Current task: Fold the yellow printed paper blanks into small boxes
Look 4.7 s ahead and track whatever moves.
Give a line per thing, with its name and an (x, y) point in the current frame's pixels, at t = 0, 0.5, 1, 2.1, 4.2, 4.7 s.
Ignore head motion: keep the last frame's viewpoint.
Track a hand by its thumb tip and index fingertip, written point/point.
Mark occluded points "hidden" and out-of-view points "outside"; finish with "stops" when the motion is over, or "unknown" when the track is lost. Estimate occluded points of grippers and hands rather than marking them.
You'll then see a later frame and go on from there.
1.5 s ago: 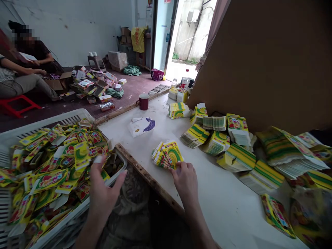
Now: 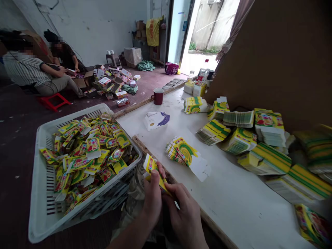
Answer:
yellow printed paper box: (157, 176) (176, 180) (185, 191) (174, 189) hidden hidden
yellow printed paper box: (187, 151) (187, 151) (187, 151) (187, 151) (163, 171) (178, 178)
left hand: (150, 171)/(161, 170) (156, 167)/(160, 155) (182, 203)/(182, 174) (169, 199)/(171, 174) unknown
right hand: (168, 193)/(165, 186) (186, 188)/(180, 185) (190, 185)/(190, 168) (184, 203)/(176, 190) (169, 192)/(174, 179) (190, 188)/(184, 182)

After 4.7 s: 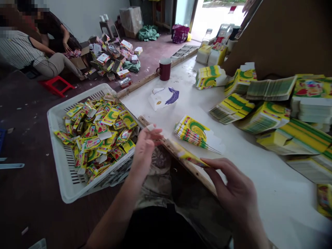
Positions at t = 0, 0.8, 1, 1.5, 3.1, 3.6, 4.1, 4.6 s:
yellow printed paper box: (191, 158) (189, 173) (193, 166) (186, 164) (127, 122) stops
yellow printed paper box: (198, 129) (198, 129) (198, 129) (198, 129) (171, 153) (179, 153) (188, 171) (189, 168)
left hand: (154, 144)/(158, 129) (190, 185)/(190, 159) (181, 174)/(184, 152) (179, 172)/(181, 154) unknown
right hand: (203, 168)/(197, 162) (195, 177)/(194, 153) (201, 171)/(195, 155) (194, 174)/(187, 164) (180, 169)/(181, 160) (196, 164)/(194, 162) (208, 165)/(206, 153) (212, 163)/(195, 158)

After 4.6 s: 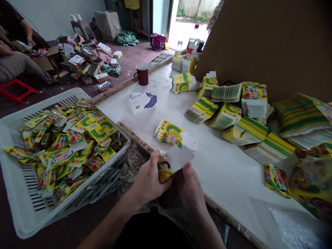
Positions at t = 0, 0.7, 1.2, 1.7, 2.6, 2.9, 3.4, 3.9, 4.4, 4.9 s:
yellow printed paper box: (167, 168) (164, 168) (159, 164) (116, 136) (92, 143) stops
yellow printed paper box: (174, 131) (174, 131) (174, 131) (174, 131) (138, 159) (145, 160) (161, 157) (162, 167) (169, 175) (162, 164)
left hand: (170, 176)/(162, 155) (163, 175)/(162, 156) (159, 173)/(155, 155) (130, 147)/(124, 139) (131, 152)/(140, 150) (148, 160)/(148, 153) (140, 149)/(147, 146) (169, 176)/(161, 151) (171, 180)/(169, 163) (159, 174)/(157, 155)
right hand: (185, 161)/(171, 158) (166, 163)/(172, 145) (166, 171)/(160, 160) (176, 150)/(178, 139) (144, 180)/(151, 163) (151, 176)/(157, 172) (166, 168)/(171, 169) (175, 170)/(184, 146) (171, 170)/(170, 148) (169, 173)/(162, 159)

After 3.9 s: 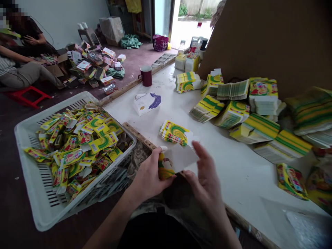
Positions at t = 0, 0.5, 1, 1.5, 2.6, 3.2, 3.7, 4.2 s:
yellow printed paper box: (168, 165) (175, 173) (168, 163) (120, 130) (110, 120) stops
yellow printed paper box: (178, 132) (178, 132) (178, 132) (178, 132) (153, 160) (164, 163) (171, 175) (167, 161)
left hand: (175, 175)/(167, 151) (178, 180)/(175, 162) (166, 173)/(163, 155) (125, 142)/(123, 138) (148, 168)/(158, 150) (173, 184)/(167, 148) (173, 181)/(173, 163) (167, 171)/(161, 154)
right hand: (182, 169)/(190, 146) (178, 169)/(175, 147) (176, 172)/(168, 158) (181, 148)/(184, 138) (160, 174)/(162, 166) (176, 170)/(167, 165) (173, 166)/(169, 150) (174, 169)/(167, 153)

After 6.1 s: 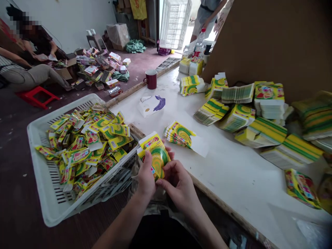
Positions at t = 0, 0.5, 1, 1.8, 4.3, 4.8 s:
yellow printed paper box: (156, 156) (156, 158) (169, 157) (180, 168) hidden hidden
left hand: (147, 149)/(158, 143) (151, 150)/(159, 147) (161, 152)/(161, 149) (182, 175)/(177, 151) unknown
right hand: (157, 181)/(165, 173) (163, 173)/(169, 172) (177, 165)/(174, 165) (185, 160)/(173, 151) unknown

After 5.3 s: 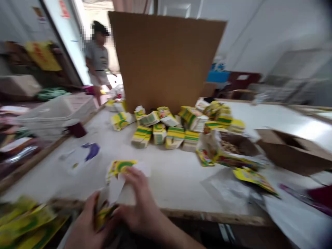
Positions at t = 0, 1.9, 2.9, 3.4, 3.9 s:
yellow printed paper box: (105, 211) hidden outside stops
yellow printed paper box: (123, 167) (124, 170) (68, 228) (97, 202) (116, 220)
right hand: (110, 219)/(114, 184) (129, 181)/(131, 170) (95, 244)/(103, 225) (128, 193)/(120, 193) (121, 203)/(116, 192)

